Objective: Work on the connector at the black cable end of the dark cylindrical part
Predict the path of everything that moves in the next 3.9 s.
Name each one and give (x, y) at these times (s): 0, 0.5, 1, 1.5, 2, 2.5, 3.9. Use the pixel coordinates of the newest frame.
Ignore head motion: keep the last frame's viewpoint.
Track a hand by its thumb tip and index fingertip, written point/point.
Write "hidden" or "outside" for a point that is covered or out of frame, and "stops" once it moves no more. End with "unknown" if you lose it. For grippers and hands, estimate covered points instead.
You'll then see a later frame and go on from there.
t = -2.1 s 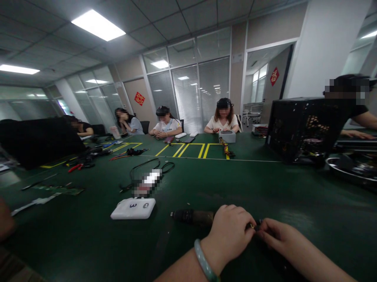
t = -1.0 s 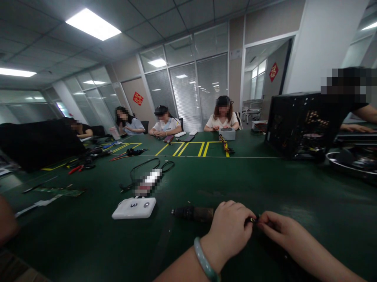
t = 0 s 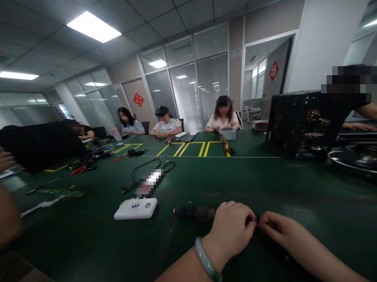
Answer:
right hand: (260, 225)/(262, 232) (259, 223)/(260, 231) (260, 224)/(262, 231) (260, 224)/(262, 231) (260, 224)/(262, 231) (260, 224)/(261, 231) (264, 222)/(255, 220)

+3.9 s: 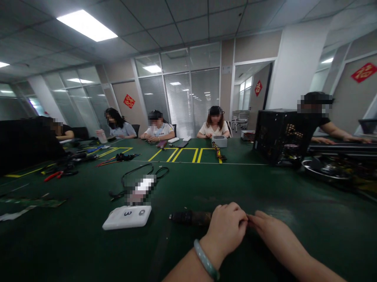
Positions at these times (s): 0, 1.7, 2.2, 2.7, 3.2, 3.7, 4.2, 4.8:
dark cylindrical tool with black cable: (205, 219) hidden hidden (204, 226) (201, 222) (203, 214) (205, 217) (207, 217)
left hand: (247, 221)/(247, 223) (256, 238)/(257, 226) (262, 239)/(257, 217) (251, 217)/(243, 221) (255, 237)/(242, 220) (247, 228)/(240, 211) (247, 225)/(244, 220) (248, 225)/(247, 224)

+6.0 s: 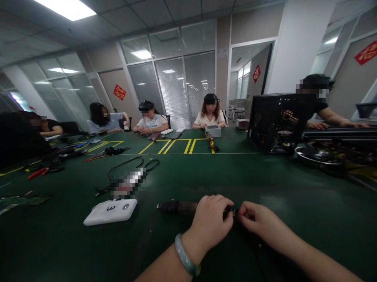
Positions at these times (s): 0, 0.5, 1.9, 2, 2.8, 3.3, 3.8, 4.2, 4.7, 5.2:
right hand: (241, 217)/(242, 222) (240, 215)/(241, 219) (236, 212)/(240, 219) (236, 212)/(240, 219) stops

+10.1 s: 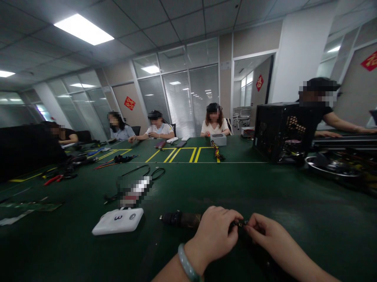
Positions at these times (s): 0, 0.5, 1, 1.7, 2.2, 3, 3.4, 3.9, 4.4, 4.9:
right hand: (246, 227)/(251, 235) (245, 228)/(249, 235) (245, 228)/(249, 236) (245, 230)/(249, 243) (245, 229)/(251, 243) (243, 229)/(247, 237) stops

